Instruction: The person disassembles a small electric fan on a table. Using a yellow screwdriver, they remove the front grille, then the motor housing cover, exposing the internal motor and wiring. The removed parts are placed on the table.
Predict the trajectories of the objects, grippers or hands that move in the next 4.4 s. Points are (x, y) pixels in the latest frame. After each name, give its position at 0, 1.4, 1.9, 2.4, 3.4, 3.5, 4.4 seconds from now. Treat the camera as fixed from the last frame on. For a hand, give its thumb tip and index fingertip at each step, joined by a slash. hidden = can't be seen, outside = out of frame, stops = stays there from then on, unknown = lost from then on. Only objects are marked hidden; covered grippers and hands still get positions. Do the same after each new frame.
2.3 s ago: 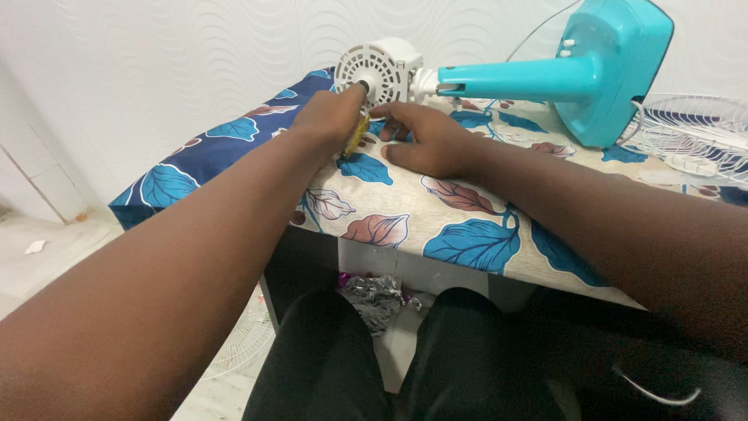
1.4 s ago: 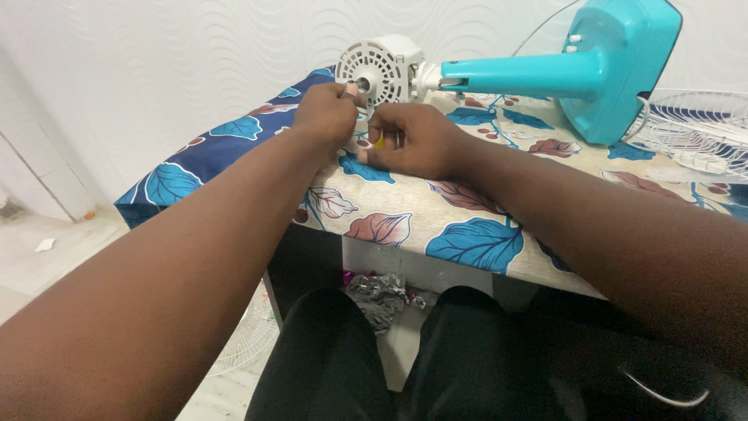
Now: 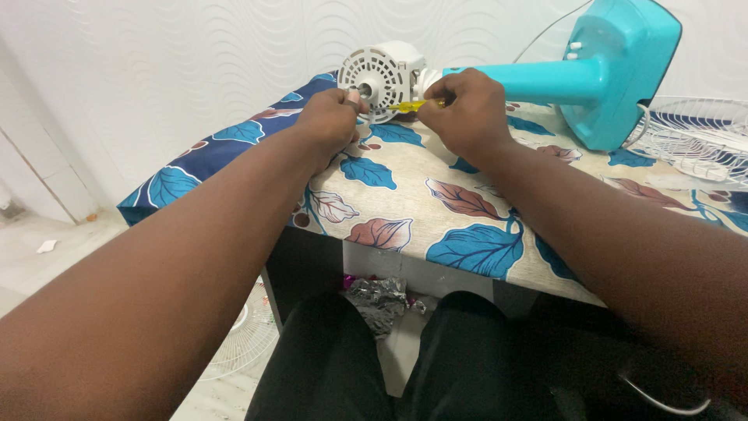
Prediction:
left hand: (357, 93)/(365, 113) (356, 93)/(364, 114) (366, 107)/(353, 118) (368, 118)/(358, 111) (370, 115)/(354, 112) (370, 113)/(356, 109) (285, 129)/(281, 125)

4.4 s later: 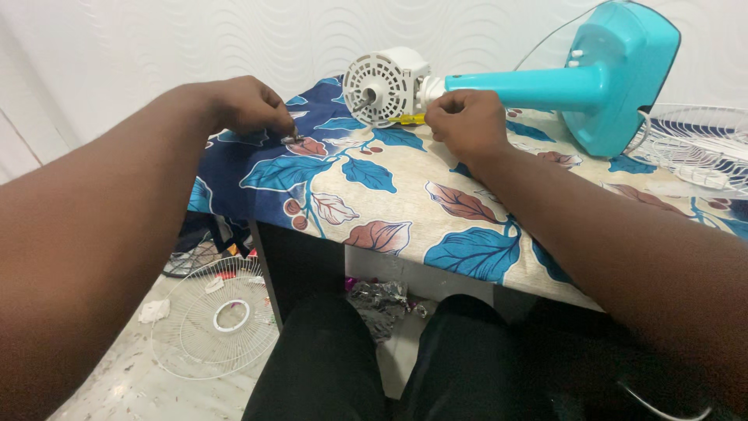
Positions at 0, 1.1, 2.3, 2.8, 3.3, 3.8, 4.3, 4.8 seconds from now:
yellow screwdriver: (408, 119) (407, 138) stops
left hand: (290, 132)/(286, 128) (360, 84)/(350, 75) (371, 79)/(357, 67) (386, 88)/(363, 77) (370, 72)/(344, 84) (359, 58)/(344, 91) (359, 56)/(347, 94) (354, 53)/(348, 90)
right hand: (430, 112)/(431, 114) (421, 109)/(429, 82) (408, 96)/(417, 66) (408, 100)/(417, 70) (403, 106)/(419, 76) (429, 112)/(438, 83) (421, 124)/(433, 114) (416, 127)/(424, 129)

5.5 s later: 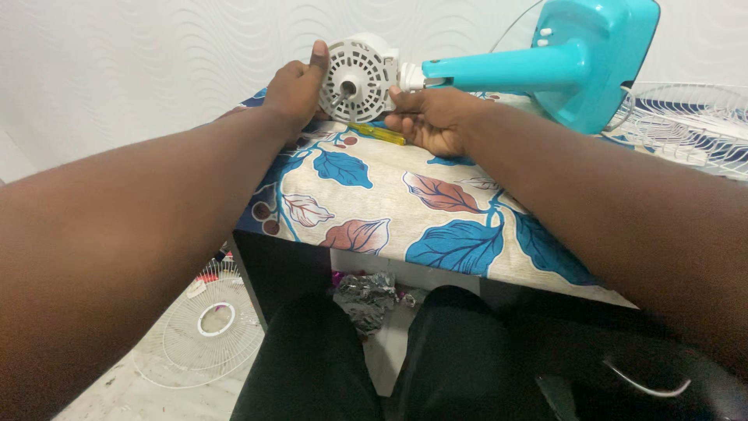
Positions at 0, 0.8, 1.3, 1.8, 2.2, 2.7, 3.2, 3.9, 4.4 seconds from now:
round white vented motor cover: (355, 81) (354, 76) (353, 75) (351, 75) (349, 77) (351, 77) (349, 71) (348, 74) (343, 92)
left hand: (323, 45)/(321, 84) (337, 58)/(318, 75) (338, 59)/(308, 73) (337, 57)/(307, 68) (336, 59)/(315, 76) (335, 56)/(311, 74) (326, 49)/(308, 73) (313, 37)/(324, 70) (300, 49)/(324, 65)
right hand: (394, 90)/(391, 105) (395, 89)/(391, 106) (397, 99)/(395, 105) (382, 115)/(393, 99) (381, 115)/(395, 100) (380, 115)/(392, 100) (383, 109)/(389, 93) (375, 110)/(378, 95) (376, 97)/(387, 113)

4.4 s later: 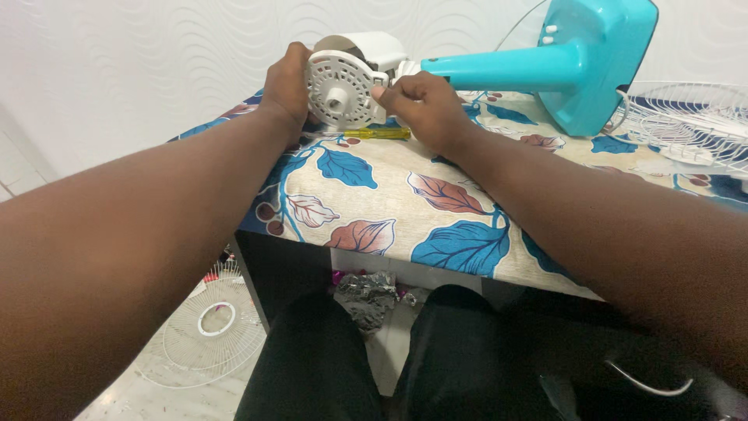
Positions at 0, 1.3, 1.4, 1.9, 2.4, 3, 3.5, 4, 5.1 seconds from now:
round white vented motor cover: (344, 91) (405, 33) (441, 26) (505, 32) (527, 48) (699, 74) (711, 68) (747, 107) (699, 134)
teal table fan body: (522, 69) (529, 72) (538, 71) (512, 75) (512, 76) (524, 74) stops
white plastic motor housing shell: (368, 48) (350, 53) (366, 55) (364, 53) (366, 50) (365, 54) (372, 52) (358, 50) (369, 55)
left hand: (300, 49)/(324, 65) (333, 67)/(331, 62) (349, 87)/(323, 59) (348, 97)/(317, 62) (350, 106)/(323, 56) (340, 88)/(316, 68) (328, 35)/(312, 43) (497, 41)/(488, 26) (356, 52)/(332, 51)
right hand: (376, 97)/(388, 113) (448, 32)/(450, 64) (475, 37)/(469, 60) (545, 26)/(544, 39) (560, 73)/(559, 77) outside/(738, 81) outside outside (437, 72)/(439, 105)

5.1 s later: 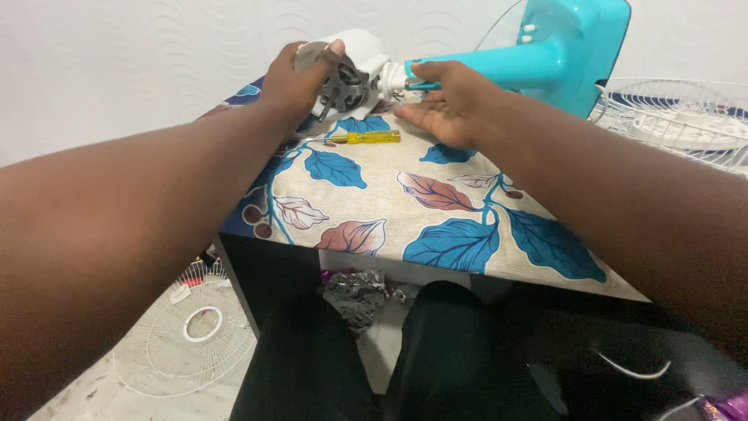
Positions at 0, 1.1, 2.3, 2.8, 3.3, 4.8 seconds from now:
left hand: (338, 50)/(315, 49) (309, 76)/(310, 79) (320, 89)/(321, 78) (317, 36)/(325, 53) (342, 29)/(345, 52) (293, 40)/(339, 61)
right hand: (420, 70)/(423, 102) (408, 72)/(400, 92) (410, 72)/(401, 92) (408, 68)/(398, 83) stops

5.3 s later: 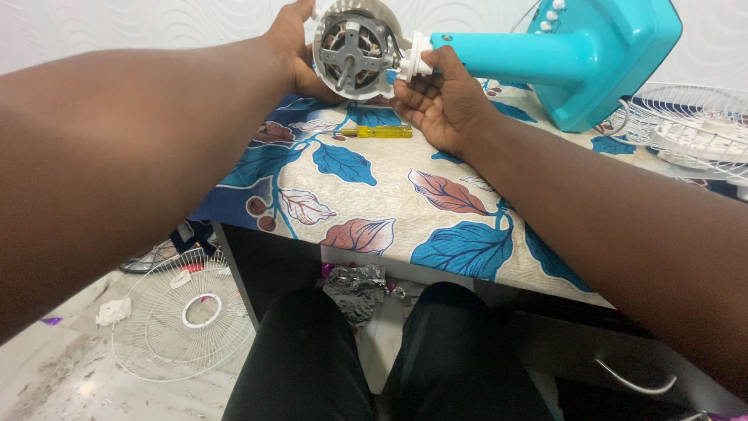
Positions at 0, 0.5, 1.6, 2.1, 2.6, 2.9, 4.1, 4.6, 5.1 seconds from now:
teal table fan body: (531, 57) (530, 56) (525, 56) (524, 42) (525, 35) (527, 32) stops
white plastic motor housing shell: (356, 29) (358, 35) (352, 43) (350, 46) (352, 40) (354, 38) (371, 37) stops
left hand: (335, 5)/(371, 40) (356, 6)/(385, 42) (243, 52)/(283, 75) (216, 69)/(255, 84) (210, 72)/(247, 81) (209, 76)/(243, 83) (269, 90)/(311, 34) (272, 102)/(311, 41) (288, 98)/(342, 23)
right hand: (428, 54)/(414, 71) (429, 54)/(414, 68) (420, 58)/(412, 69) (417, 60)/(408, 69) (415, 62)/(407, 76) (418, 60)/(410, 74) (419, 61)/(411, 72) (417, 60)/(410, 73) (403, 56)/(398, 72)

